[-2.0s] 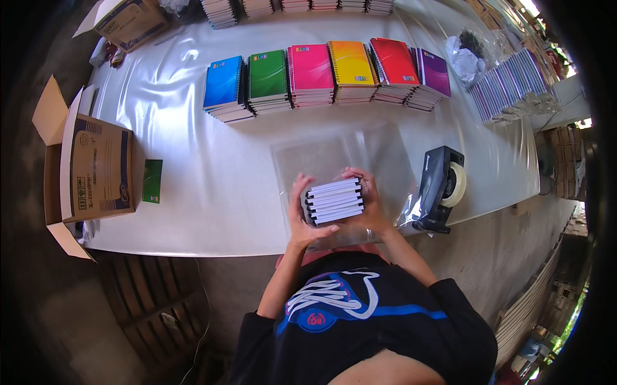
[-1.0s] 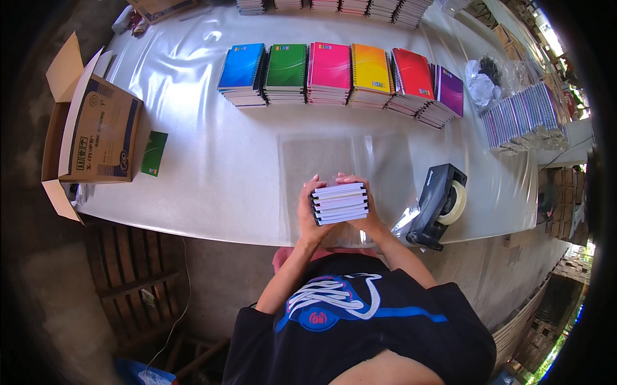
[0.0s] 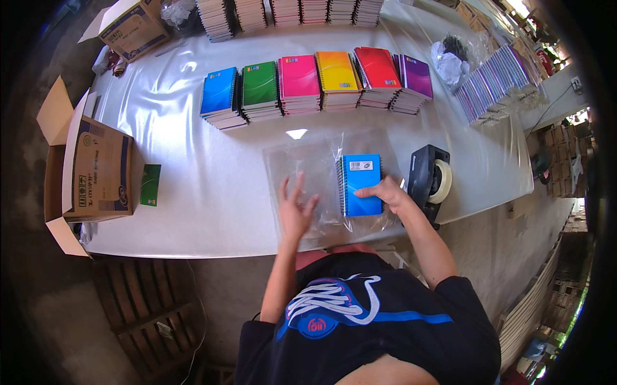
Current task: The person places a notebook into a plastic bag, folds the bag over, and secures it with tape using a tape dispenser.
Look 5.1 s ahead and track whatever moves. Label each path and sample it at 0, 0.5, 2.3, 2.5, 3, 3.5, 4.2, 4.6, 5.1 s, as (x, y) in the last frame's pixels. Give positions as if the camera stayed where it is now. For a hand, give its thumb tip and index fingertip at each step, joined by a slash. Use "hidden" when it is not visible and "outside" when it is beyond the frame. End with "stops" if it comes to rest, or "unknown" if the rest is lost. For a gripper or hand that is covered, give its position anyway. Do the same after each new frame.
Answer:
stack of spiral notebooks: (360, 185) (339, 180) (333, 177) (334, 178) (333, 175) (336, 179) stops
left hand: (320, 202)/(305, 175) (301, 212)/(286, 170) (330, 202)/(329, 176) (329, 200)/(331, 171) (332, 198)/(352, 166) (331, 197)/(345, 168) (342, 202)/(331, 157) (350, 204)/(340, 158) (337, 190)/(336, 163)
right hand: (356, 194)/(355, 179) (335, 191)/(334, 174) (352, 177)/(370, 157) (368, 195)/(382, 175) (358, 193)/(356, 180) (348, 142)/(348, 121) (352, 178)/(345, 172) (345, 185)/(329, 170) (394, 177)/(401, 155)

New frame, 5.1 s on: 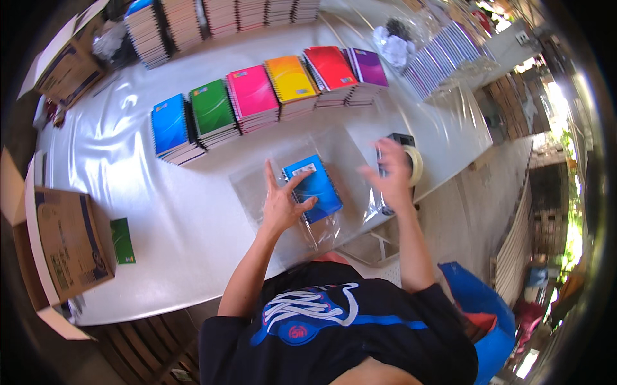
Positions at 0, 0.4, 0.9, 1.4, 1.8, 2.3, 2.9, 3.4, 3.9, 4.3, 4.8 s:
stack of spiral notebooks: (312, 189) (311, 189) (310, 188) (312, 190) (308, 186) (294, 197) (294, 199) (297, 199) (297, 197) (296, 195) (296, 203)
clear plastic bag: (313, 193) (313, 193) (311, 193) (313, 195) (309, 187) (295, 203) (296, 204) (301, 206) (302, 205) (298, 204) (299, 211)
left hand: (314, 200)/(307, 174) (311, 201)/(306, 172) (312, 201)/(306, 172) (316, 201)/(302, 169) (320, 199)/(273, 181) (314, 230)/(263, 197) (282, 239)/(303, 206) (285, 243)/(301, 200) (272, 245)/(301, 208) stops
right hand: (367, 173)/(370, 152) (411, 201)/(407, 201) (399, 204)/(398, 202) (306, 189)/(320, 178) (309, 198)/(320, 156) (298, 221)/(315, 161) (315, 226)/(306, 199) (334, 212)/(334, 182) (413, 200)/(406, 203) (408, 204)/(407, 191) (291, 194)/(276, 139)

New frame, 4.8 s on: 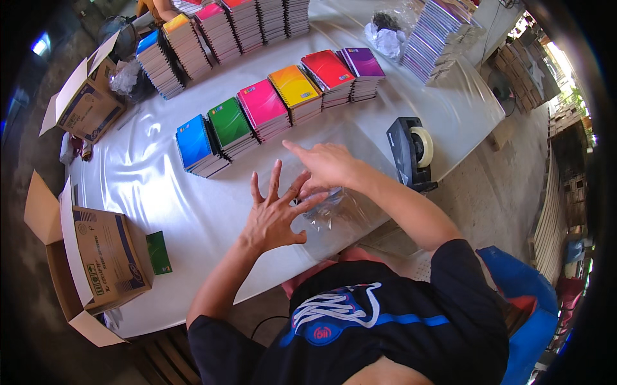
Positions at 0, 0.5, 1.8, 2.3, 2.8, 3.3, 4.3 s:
left hand: (301, 236)/(324, 196) (326, 196)/(316, 189) (309, 192)/(306, 177) (316, 205)/(321, 192) (313, 206)/(319, 193) (315, 208)/(310, 197) (308, 228)/(287, 190)
right hand: (311, 187)/(289, 140) (328, 196)/(324, 186) (319, 182)/(314, 177) (421, 163)/(425, 158) (441, 196)/(435, 196) (359, 191)/(353, 202) (336, 213)/(323, 172)

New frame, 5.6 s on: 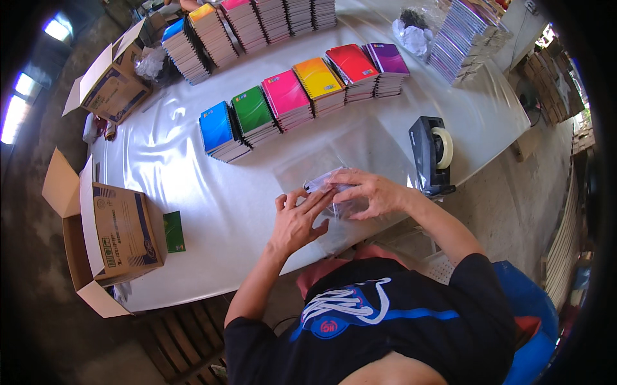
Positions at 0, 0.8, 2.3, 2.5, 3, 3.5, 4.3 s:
left hand: (325, 225)/(333, 192) (310, 223)/(340, 193) (348, 221)/(337, 189) (334, 215)/(328, 192) (339, 184)/(325, 183) (331, 190)/(322, 182) (337, 210)/(330, 185)
right hand: (355, 215)/(336, 201) (451, 175)/(450, 175) (352, 200)/(344, 197) (342, 193)/(339, 183) (337, 201)/(333, 163) (331, 184)/(333, 181) (355, 211)/(343, 211)

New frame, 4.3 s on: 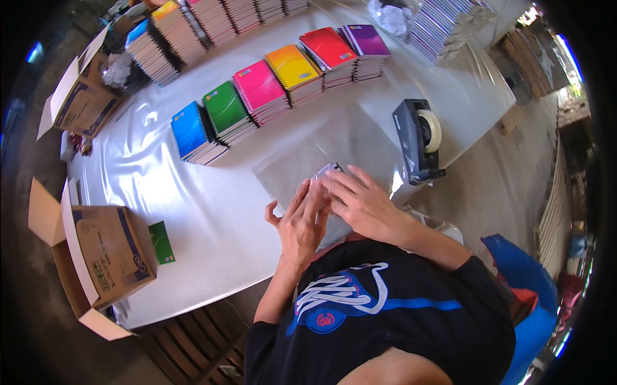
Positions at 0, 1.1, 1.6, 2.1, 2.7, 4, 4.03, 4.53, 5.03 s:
stack of spiral notebooks: (326, 188) (327, 190) (329, 190) (334, 195) (469, 101) (453, 102) stops
clear plastic bag: (326, 188) (327, 190) (329, 190) (334, 195) (469, 101) (453, 102) stops
blue spiral notebooks: (189, 129) (189, 129) (189, 129) (189, 129) (189, 129) (172, 141) (167, 144) (190, 159) (226, 120)
green spiral notebooks: (225, 107) (225, 107) (225, 107) (225, 107) (225, 107) (225, 107) (225, 107) (224, 104) (206, 141)
left hand: (324, 206)/(315, 181) (326, 209)/(328, 194) (327, 211)/(325, 191) (332, 216)/(337, 188) (291, 158)/(262, 140) (173, 136)/(176, 132) (168, 139)/(173, 134) (185, 158)/(188, 151) (182, 147)/(205, 132)
right hand: (344, 206)/(331, 206) (434, 185)/(430, 182) (329, 194)/(334, 214) (360, 194)/(356, 196) (481, 112)/(475, 100) (216, 137)/(213, 107) (225, 134)/(219, 107) (238, 101)/(234, 96) (228, 153)/(212, 149)

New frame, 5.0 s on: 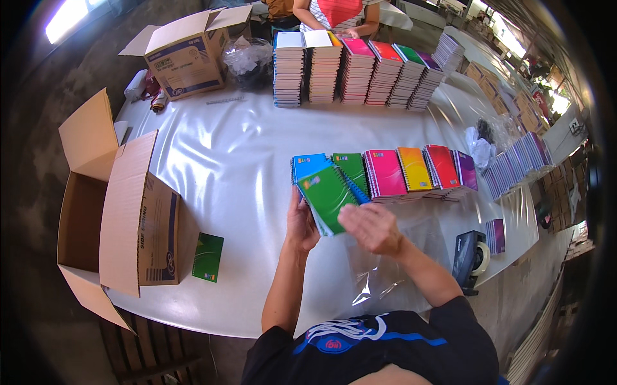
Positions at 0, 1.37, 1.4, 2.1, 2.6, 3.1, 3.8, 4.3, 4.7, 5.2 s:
green spiral notebooks: (330, 198) (363, 210) (364, 217) (385, 178) (386, 180) hidden hidden hidden hidden hidden
pink spiral notebooks: (387, 173) (380, 183) (379, 191) (381, 213) (386, 213) (404, 220) (383, 211) (381, 216) (381, 220) hidden
red spiral notebooks: (442, 167) (442, 167) (442, 167) (442, 167) (443, 167) (452, 224) (406, 232) (406, 231) (410, 236) (399, 300)
purple spiral notebooks: (467, 170) (467, 170) (467, 170) (467, 170) (467, 170) (467, 170) (460, 174) (471, 169) (442, 203) (388, 264)
left hand: (300, 188)/(322, 185) (352, 206)/(353, 199) (350, 203)/(355, 198) (373, 216)/(369, 202) (381, 215)/(375, 203) (390, 208)/(403, 217) (399, 233)/(396, 223) (400, 230)/(394, 219) (401, 228)/(394, 219) (382, 261)/(386, 256)
right hand: (353, 223)/(345, 213) (400, 196)/(396, 186) (394, 207)/(390, 197) (421, 195)/(412, 171) (443, 186)/(439, 159) (464, 212)/(453, 220) (457, 196)/(456, 171) (471, 174)/(476, 165) (447, 217)/(456, 201) (416, 289)/(409, 268)

